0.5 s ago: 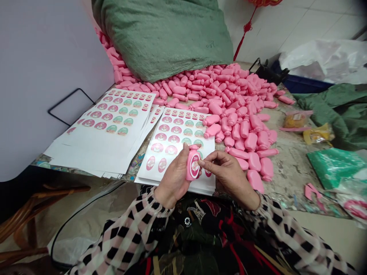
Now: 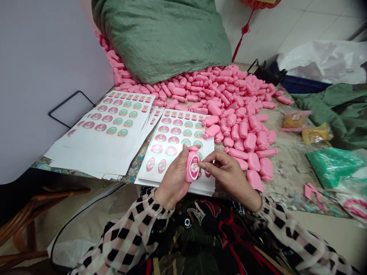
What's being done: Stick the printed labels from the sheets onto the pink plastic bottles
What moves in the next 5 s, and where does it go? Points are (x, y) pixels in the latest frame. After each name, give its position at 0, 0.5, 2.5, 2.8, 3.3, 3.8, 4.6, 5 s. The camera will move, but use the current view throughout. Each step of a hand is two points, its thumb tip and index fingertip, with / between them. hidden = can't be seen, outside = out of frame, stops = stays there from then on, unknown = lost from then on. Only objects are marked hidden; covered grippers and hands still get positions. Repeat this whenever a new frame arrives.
pink plastic bottle: (212, 131) (212, 131) (207, 132) (191, 155) (181, 180) (203, 171) stops
small metal tweezers: hidden (201, 150) hidden hidden (218, 163) (215, 165) stops
left hand: (186, 145)/(200, 147) (188, 146)/(200, 145) (120, 212)/(118, 202) (165, 169)/(170, 159) (194, 176)/(192, 173) (205, 175)/(206, 164) (206, 176)/(206, 163) (208, 179)/(208, 160)
right hand: (202, 164)/(204, 167) (193, 162)/(203, 150) (210, 137)/(206, 128) (191, 154)/(190, 142) (222, 160)/(217, 156) (219, 167)/(216, 166) (218, 170)/(215, 169) (215, 168)/(215, 170)

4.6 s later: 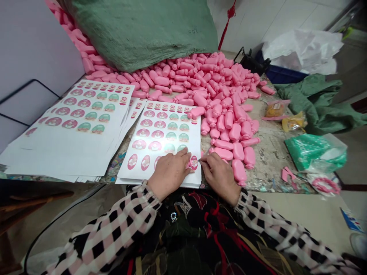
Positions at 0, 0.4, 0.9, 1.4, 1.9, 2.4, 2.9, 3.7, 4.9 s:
pink plastic bottle: (187, 163) (188, 163) (187, 162) (175, 154) (170, 159) (170, 161) (171, 161) (175, 165) hidden
pink oval label: (194, 163) (193, 162) (194, 162) (199, 159) (174, 159) (172, 162) (173, 162) (177, 166) hidden
small metal tweezers: (201, 160) (199, 159) (200, 160) (205, 159) (180, 156) (177, 159) (178, 158) (186, 153) (180, 183)
left hand: (192, 169)/(192, 156) (194, 172)/(193, 153) (193, 175)/(192, 151) (185, 153)/(186, 144) (162, 139)/(180, 144) (162, 139)/(179, 144) (162, 139)/(182, 144) (161, 141)/(184, 150) (120, 174)/(127, 175)
right hand: (204, 162)/(200, 161) (201, 160)/(201, 162) (201, 161)/(200, 163) (207, 161)/(208, 160) (181, 157)/(185, 157) (177, 159)/(181, 160) (178, 158)/(181, 160) (173, 161)/(181, 149) (172, 188)/(175, 184)

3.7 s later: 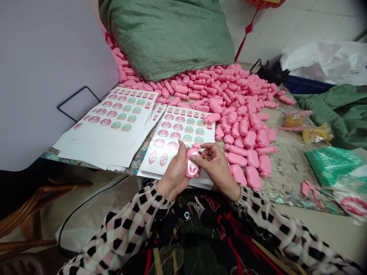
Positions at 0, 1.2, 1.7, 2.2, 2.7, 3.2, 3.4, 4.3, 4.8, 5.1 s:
pink plastic bottle: (223, 170) (223, 170) (223, 170) (224, 160) (191, 181) (184, 186) (184, 174) (189, 167) stops
small metal tweezers: (203, 153) (195, 180) (233, 176) (222, 167) (199, 183) (206, 166) (210, 161) (204, 164) stops
left hand: (182, 140)/(200, 150) (139, 169)/(143, 171) (125, 173)/(128, 170) (146, 188)/(144, 191) (185, 167)/(200, 177) (194, 187)/(193, 178) (189, 176)/(189, 172) (192, 174)/(192, 161) (193, 176)/(196, 157) (193, 176)/(197, 156)
right hand: (191, 158)/(198, 149) (188, 184)/(190, 181) (233, 175)/(231, 170) (224, 167)/(224, 153) (201, 181)/(192, 167) (202, 168)/(197, 159) (211, 162)/(208, 161) (206, 164)/(205, 166) (202, 164)/(204, 167) (202, 163)/(204, 168)

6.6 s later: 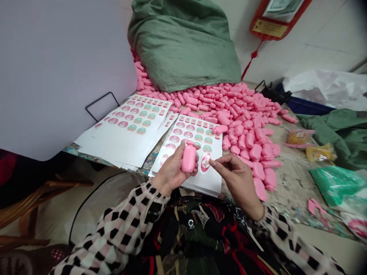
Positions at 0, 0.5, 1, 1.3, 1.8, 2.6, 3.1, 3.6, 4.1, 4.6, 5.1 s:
pink plastic bottle: (189, 158) (193, 159) (193, 160) (191, 160) (185, 170) hidden hidden hidden hidden hidden hidden
pink plastic bottle: (246, 162) (246, 162) (246, 162) (246, 162) (246, 162) (244, 171) (204, 176) (202, 172) (185, 168) (187, 170) (188, 170)
pink oval label: (205, 162) (194, 161) (193, 162) (191, 161) (187, 176) hidden hidden hidden hidden hidden hidden
small metal tweezers: (211, 161) (200, 159) (200, 159) (203, 157) (211, 152) (234, 169) (225, 168) (216, 168) (206, 167) (202, 166) (201, 171)
left hand: (186, 142)/(199, 148) (188, 142)/(202, 147) (189, 142)/(203, 148) (189, 144)/(201, 149) (191, 160)/(194, 161) (176, 181)/(179, 180) (191, 161)/(203, 169) (201, 175)/(202, 170) (188, 172)/(189, 170) (190, 175)/(190, 165) (192, 175)/(191, 163)
right hand: (212, 163)/(215, 164) (201, 160)/(205, 161) (201, 158)/(203, 161) (202, 159)/(206, 157) (207, 155)/(211, 152) (239, 171)/(236, 161) (210, 188)/(199, 180) (201, 169)/(201, 160) (208, 168)/(204, 166) (204, 166)/(203, 168) (203, 172)/(200, 173)

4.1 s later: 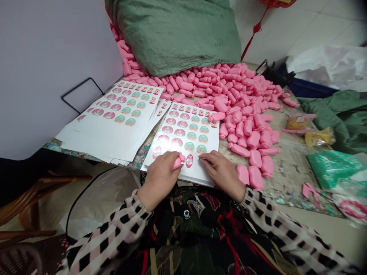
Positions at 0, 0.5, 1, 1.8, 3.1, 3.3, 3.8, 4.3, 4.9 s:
pink plastic bottle: (178, 161) (181, 162) (182, 162) (182, 163) (181, 163) (180, 163) (182, 164) (180, 163) (170, 155)
pink oval label: (189, 160) (189, 160) (189, 160) (189, 160) (189, 160) (189, 160) (188, 159) (189, 159) (177, 151)
small metal tweezers: (201, 158) (197, 157) (196, 162) (196, 157) (197, 163) (196, 161) (194, 159) (195, 157) (185, 150)
left hand: (183, 164)/(183, 162) (185, 167)/(185, 156) (186, 167)/(186, 154) (187, 167)/(187, 153) (185, 167)/(184, 154) (185, 167)/(184, 154) (188, 171)/(185, 153) (188, 173)/(186, 150) (168, 133)/(184, 137)
right hand: (203, 159)/(199, 157) (199, 157)/(199, 159) (198, 163)/(196, 164) (197, 158)/(196, 159) (198, 164)/(197, 166) (198, 161)/(197, 163) (194, 158)/(197, 161) (194, 155)/(197, 158) (185, 149)/(191, 150)

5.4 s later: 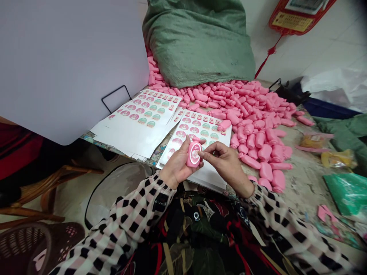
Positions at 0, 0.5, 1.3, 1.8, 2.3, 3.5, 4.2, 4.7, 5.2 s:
pink plastic bottle: (194, 154) (194, 153) (198, 157) (195, 171) hidden hidden hidden hidden hidden
pink plastic bottle: (250, 161) (250, 161) (250, 161) (250, 161) (247, 157) (182, 163) stops
pink oval label: (195, 154) (195, 155) (200, 156) (192, 174) hidden hidden hidden hidden hidden
small metal tweezers: (201, 153) (200, 153) (208, 156) (211, 156) (244, 162) (198, 156) (198, 156) (197, 161) (194, 165)
left hand: (190, 136)/(205, 141) (192, 137)/(204, 142) (191, 139)/(204, 145) (195, 156)/(202, 165) unknown
right hand: (201, 152)/(205, 155) (201, 153)/(204, 156) (198, 155)/(207, 151) (203, 157)/(208, 155) (248, 163)/(247, 155) (200, 157)/(199, 158) (199, 157)/(198, 157) (198, 161)/(197, 162) (196, 167)/(194, 167)

